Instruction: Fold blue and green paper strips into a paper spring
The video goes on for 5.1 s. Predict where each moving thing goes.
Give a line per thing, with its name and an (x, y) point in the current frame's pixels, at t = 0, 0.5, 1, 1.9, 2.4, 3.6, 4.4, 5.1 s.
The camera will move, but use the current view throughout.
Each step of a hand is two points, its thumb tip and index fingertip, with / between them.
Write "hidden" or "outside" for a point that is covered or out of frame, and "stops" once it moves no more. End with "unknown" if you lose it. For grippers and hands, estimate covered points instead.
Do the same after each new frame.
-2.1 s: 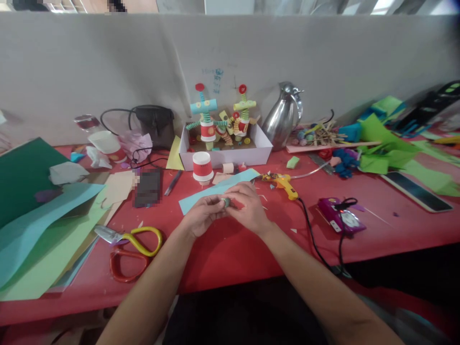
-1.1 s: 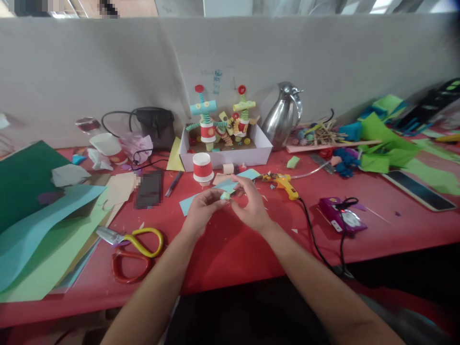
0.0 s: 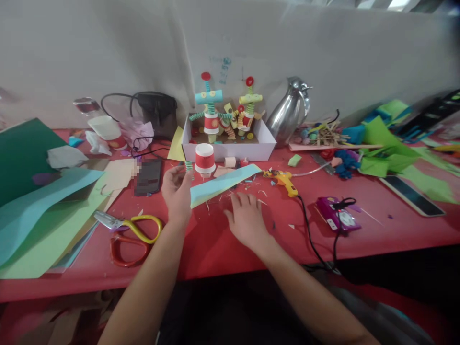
small blue-green paper spring: (188, 168) (189, 166) (214, 186) (198, 183) stops
light blue paper strip: (224, 183) (224, 183) (224, 183) (225, 213) (237, 205) (222, 216) (223, 213) (222, 228)
light green paper strips: (208, 199) (208, 199) (219, 200) (240, 202) (226, 219) (214, 220) stops
red and yellow handled scissors: (127, 231) (127, 231) (127, 231) (127, 231) (127, 231) (127, 231) (128, 231) (107, 232)
left hand: (192, 171)/(185, 169) (192, 170)/(184, 168) (222, 189)/(217, 179) (198, 185)/(199, 180) (201, 222)/(207, 213) (99, 341)/(109, 327) (141, 259)/(155, 238) (203, 236)/(214, 232)
right hand: (229, 208)/(233, 194) (204, 218)/(202, 201) (235, 202)/(231, 202) (228, 220)/(225, 218) (249, 208)/(245, 204) (231, 221)/(221, 214) (232, 217)/(226, 215) (228, 228)/(229, 232)

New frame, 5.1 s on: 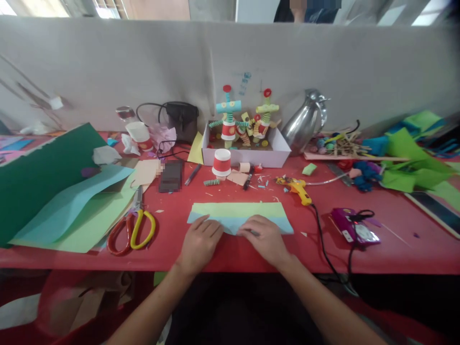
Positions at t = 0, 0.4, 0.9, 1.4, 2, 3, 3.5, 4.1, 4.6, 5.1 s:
light blue paper strip: (239, 223) (243, 233) (238, 225) (235, 227) stops
light green paper strips: (239, 209) (234, 209) (242, 194) stops
left hand: (218, 231)/(228, 229) (222, 245)/(232, 239) (212, 229)/(223, 223) (207, 237)/(216, 231) (211, 229)/(208, 232) (196, 228)/(191, 231) (192, 232)/(206, 219) (241, 255)/(241, 231) (221, 261)/(221, 236) (240, 265)/(241, 240)
right hand: (242, 226)/(242, 230) (241, 212)/(232, 208) (242, 235)/(237, 226) (260, 237)/(253, 234) (258, 229)/(261, 233) (277, 230)/(284, 233) (286, 230)/(286, 228) (262, 250)/(251, 234) (251, 253)/(247, 234) (250, 254)/(245, 235)

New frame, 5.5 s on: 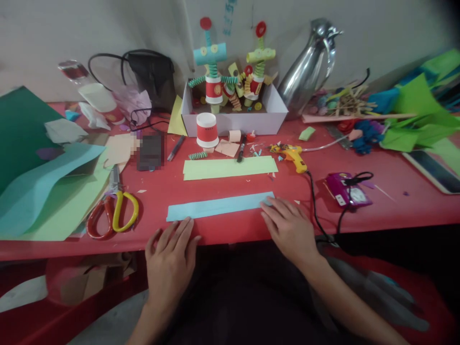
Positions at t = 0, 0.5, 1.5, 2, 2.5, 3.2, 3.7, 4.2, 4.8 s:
light blue paper strip: (221, 206) (221, 195) (230, 196) (225, 200) (226, 199) (228, 199) (229, 199) (228, 199) (222, 196)
left hand: (195, 238)/(195, 220) (228, 218)/(213, 206) (220, 203)/(227, 202) (193, 200)/(193, 200) (192, 200)/(184, 204) (184, 206)/(201, 199) (213, 229)/(216, 203) (210, 227)/(213, 205) (212, 204)/(213, 203)
right hand: (264, 216)/(259, 204) (252, 221)/(251, 226) (235, 205)/(230, 204) (233, 205)/(226, 200) (240, 208)/(220, 204) (239, 219)/(231, 205) (240, 227)/(237, 205) (288, 217)/(286, 202) (240, 192)/(240, 186)

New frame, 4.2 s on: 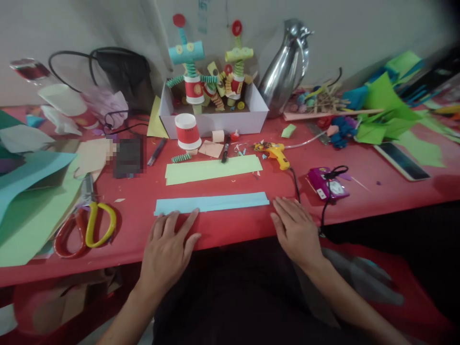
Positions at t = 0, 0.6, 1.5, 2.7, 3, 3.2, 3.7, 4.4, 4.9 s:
left hand: (195, 234)/(197, 210) (196, 209)/(198, 208) (191, 207)/(203, 203) (167, 220)/(180, 207) (159, 223)/(171, 206) (158, 224)/(167, 206) (171, 217)/(170, 208) (221, 219)/(215, 200) (218, 220)/(214, 199)
right hand: (274, 217)/(270, 201) (225, 195)/(225, 189) (235, 195)/(221, 196) (245, 201)/(231, 199) (260, 198)/(242, 194) (272, 197)/(251, 191) (251, 198)/(252, 196) (224, 219)/(220, 198) (233, 213)/(242, 192)

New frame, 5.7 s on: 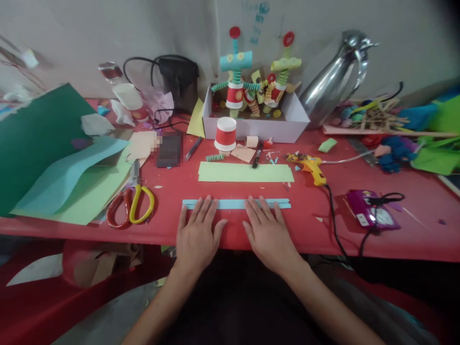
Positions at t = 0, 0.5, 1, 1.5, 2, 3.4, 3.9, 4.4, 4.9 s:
light blue paper strip: (234, 203) (235, 202) (236, 201) (236, 200) (237, 199) (238, 199) (236, 199) (236, 199) (232, 190)
left hand: (223, 221)/(220, 200) (223, 216)/(234, 206) (229, 205)/(228, 202) (225, 208)/(229, 207) (230, 200)/(229, 203) (213, 196)/(210, 198) (198, 195)/(198, 196) (187, 198)/(193, 199) (190, 192)/(195, 198)
right hand: (247, 223)/(245, 202) (247, 220)/(244, 201) (263, 204)/(257, 204) (262, 207)/(262, 210) (261, 200)/(263, 203) (273, 198)/(275, 199) (280, 199)/(281, 200) (285, 198)/(278, 200) (276, 195)/(267, 192)

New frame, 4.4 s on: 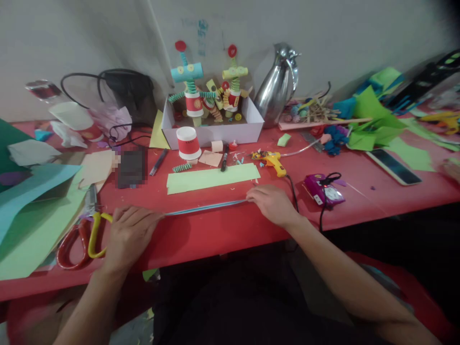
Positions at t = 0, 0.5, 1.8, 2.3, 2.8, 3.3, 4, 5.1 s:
light blue paper strip: (207, 207) (203, 199) (191, 206) stops
yellow hot glue gun: (273, 160) (273, 160) (273, 160) (271, 158) (276, 140) (281, 188) (266, 196) (271, 195)
left hand: (155, 217)/(163, 217) (157, 210)/(164, 215) (222, 197)/(232, 195) (225, 193)/(230, 191) stops
right hand: (252, 196)/(247, 199) (246, 195)/(237, 194) (261, 201)/(243, 193) (272, 163)/(277, 168) (270, 156)/(272, 150) (273, 196)/(272, 200) (258, 204)/(261, 211) (261, 201)/(262, 198)

